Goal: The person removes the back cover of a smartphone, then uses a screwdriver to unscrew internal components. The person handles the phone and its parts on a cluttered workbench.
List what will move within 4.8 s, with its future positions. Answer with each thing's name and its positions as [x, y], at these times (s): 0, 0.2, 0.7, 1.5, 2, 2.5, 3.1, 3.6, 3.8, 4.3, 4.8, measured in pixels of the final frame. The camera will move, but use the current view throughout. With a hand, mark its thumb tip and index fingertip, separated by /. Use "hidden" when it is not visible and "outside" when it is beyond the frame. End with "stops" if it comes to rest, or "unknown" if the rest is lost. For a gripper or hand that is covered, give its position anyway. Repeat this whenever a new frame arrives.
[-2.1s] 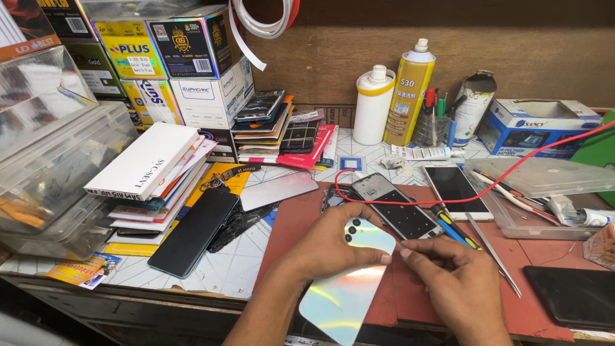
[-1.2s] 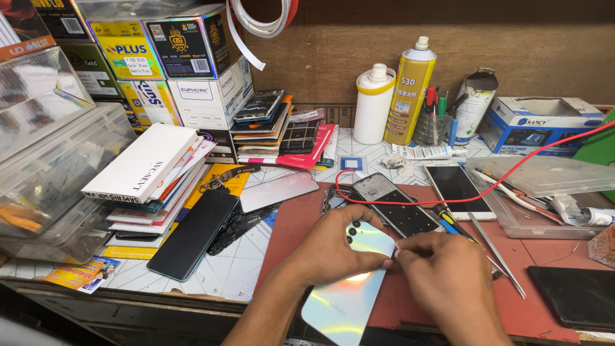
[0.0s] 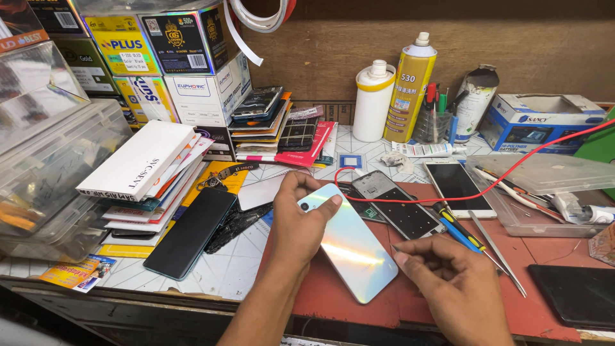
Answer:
iridescent pale blue smartphone: [348, 242] [348, 242] [351, 266] [338, 240] [341, 219] [342, 199] [340, 188] [336, 190] [333, 190] [328, 194] [326, 192]
small thin metal pry blade: [394, 249] [404, 261] [408, 276] [404, 257] [400, 231] [397, 212] [394, 201] [390, 200] [388, 200] [385, 205] [382, 202]
left hand: [339, 196]/[322, 186] [333, 204]/[323, 189] [353, 253]/[344, 220] [367, 301]/[375, 234] [377, 271]/[374, 214] [377, 243]/[373, 195] [373, 230]/[370, 185] [370, 233]/[368, 187] [366, 233]/[364, 187] [358, 237]/[359, 189] [356, 235]/[357, 188]
right hand: [400, 256]/[401, 250] [412, 270]/[412, 259] [421, 286]/[420, 278] [420, 268]/[419, 260] [411, 238]/[408, 230] [400, 215]/[404, 209] [399, 204]/[401, 206] [397, 198]/[396, 198] [394, 202]/[393, 204] [392, 205]/[393, 207] [390, 200]/[389, 205]

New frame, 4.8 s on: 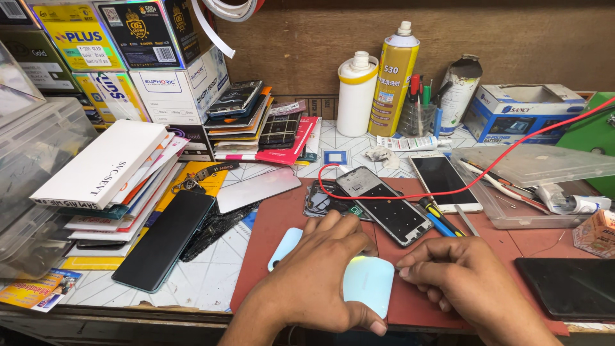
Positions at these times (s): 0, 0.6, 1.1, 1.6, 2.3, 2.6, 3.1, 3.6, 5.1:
iridescent pale blue smartphone: [332, 272] [330, 270] [330, 265] [333, 264] [330, 266] [329, 260] [330, 255] [328, 253] [337, 240]
small thin metal pry blade: [399, 269] [397, 270] [397, 264] [400, 264] [380, 275] [404, 257] [399, 256] hidden [415, 234]
left hand: [378, 341]/[369, 262] [377, 342]/[370, 260] [376, 333]/[369, 256] [378, 334]/[371, 253] [380, 329]/[373, 252] [379, 326]/[371, 246] [379, 322]/[369, 243] [375, 318]/[370, 243] [384, 298]/[389, 223]
right hand: [409, 268]/[406, 273] [408, 274]/[403, 269] [399, 265]/[398, 266] [410, 261]/[405, 264] [396, 280]/[390, 276] [418, 263]/[417, 261] [409, 265]/[409, 256] [393, 261]/[401, 248] [422, 244]/[426, 240]

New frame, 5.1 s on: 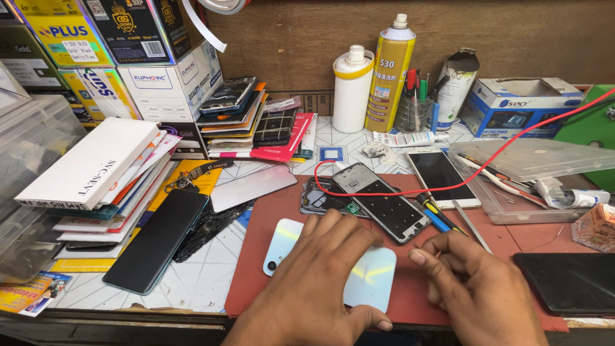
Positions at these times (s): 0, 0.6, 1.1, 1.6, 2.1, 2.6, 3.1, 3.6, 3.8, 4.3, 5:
iridescent pale blue smartphone: [331, 263] [330, 258] [332, 259] [336, 265] [330, 266] [336, 266] [343, 259] [346, 256] [347, 257] [352, 254] [358, 247]
small thin metal pry blade: [414, 249] [401, 254] [404, 256] [411, 255] [401, 249] [399, 245] [406, 237] [410, 236] [411, 235] [416, 232] [420, 224]
left hand: [383, 330]/[387, 245] [383, 323]/[376, 242] [386, 325]/[378, 242] [392, 326]/[386, 243] [393, 305]/[379, 234] [394, 294]/[385, 236] [399, 283]/[389, 229] [399, 279]/[395, 226] [401, 281]/[397, 226] [405, 277]/[398, 223] [411, 270]/[403, 217]
right hand: [422, 261]/[426, 255] [414, 267]/[411, 252] [414, 269]/[415, 258] [417, 260]/[422, 245] [409, 256]/[412, 246] [407, 256]/[407, 246] [412, 246]/[412, 238] [420, 239]/[419, 232] [421, 239]/[420, 232] [425, 237]/[423, 229] [429, 232]/[428, 222]

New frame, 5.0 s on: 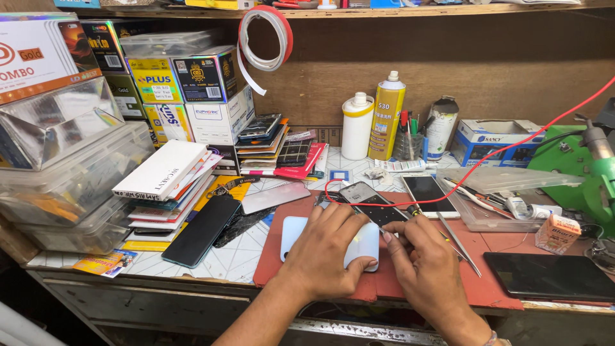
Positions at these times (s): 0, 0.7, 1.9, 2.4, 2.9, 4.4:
iridescent pale blue smartphone: [330, 243] [333, 237] [338, 228] [340, 227] [341, 225] [343, 220]
small thin metal pry blade: [382, 231] [383, 224] [387, 218] [390, 216] [390, 213] [391, 208]
left hand: [371, 265]/[366, 221] [373, 259]/[367, 216] [376, 249]/[372, 209] [380, 247]/[373, 205] [379, 245]/[374, 204] [380, 241]/[377, 201]
right hand: [389, 237]/[389, 230] [389, 236]/[388, 222] [393, 225]/[391, 214] [392, 219]/[393, 212] [395, 222]/[392, 208] [398, 211]/[394, 202]

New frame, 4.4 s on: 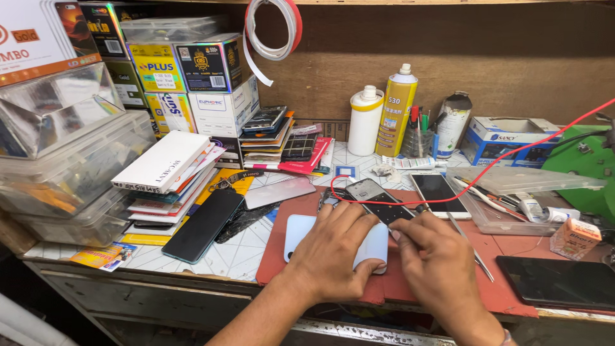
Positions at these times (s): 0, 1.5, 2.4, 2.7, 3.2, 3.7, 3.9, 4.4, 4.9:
left hand: [377, 269]/[375, 223] [379, 269]/[387, 225] [379, 270]/[382, 227] [376, 271]/[388, 228] [376, 271]/[389, 234] [375, 271]/[387, 230] stops
right hand: [398, 235]/[394, 224] [406, 232]/[397, 228] [405, 235]/[395, 233] [403, 236]/[394, 234] [405, 238]/[396, 235] [405, 237]/[398, 236] [405, 241]/[397, 238] [402, 245]/[397, 239] [401, 245]/[396, 244]

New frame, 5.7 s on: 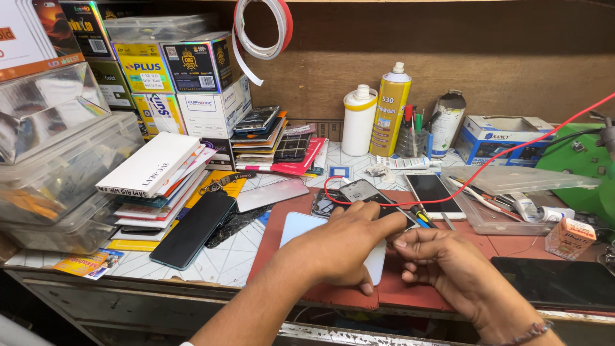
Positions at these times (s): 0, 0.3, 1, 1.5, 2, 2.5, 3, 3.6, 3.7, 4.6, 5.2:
iridescent pale blue smartphone: [332, 247] [332, 246] [333, 244] [331, 243] [331, 243] [332, 242] [332, 242] [333, 241] [333, 239] [350, 223] [350, 217]
small thin metal pry blade: [392, 241] [389, 247] [387, 255] [386, 252] [385, 256] [385, 264] [385, 260] [385, 261] [385, 258] [405, 222] [391, 196]
left hand: [364, 296]/[403, 229] [366, 295]/[406, 226] [366, 293]/[405, 226] [366, 295]/[406, 243] [367, 291]/[407, 243] [371, 285]/[407, 240] [370, 282]/[399, 255] [365, 293]/[397, 250] [368, 290]/[403, 243] [400, 241]/[400, 196] [388, 209]/[367, 175]
right hand: [404, 245]/[400, 245] [397, 251]/[395, 254] [392, 258]/[395, 262] [395, 255]/[394, 261] [391, 258]/[391, 264] [389, 264]/[392, 269] [390, 263]/[390, 268] [390, 263]/[391, 272] [393, 259]/[390, 267] [419, 226]/[408, 226] [398, 200]/[392, 201]

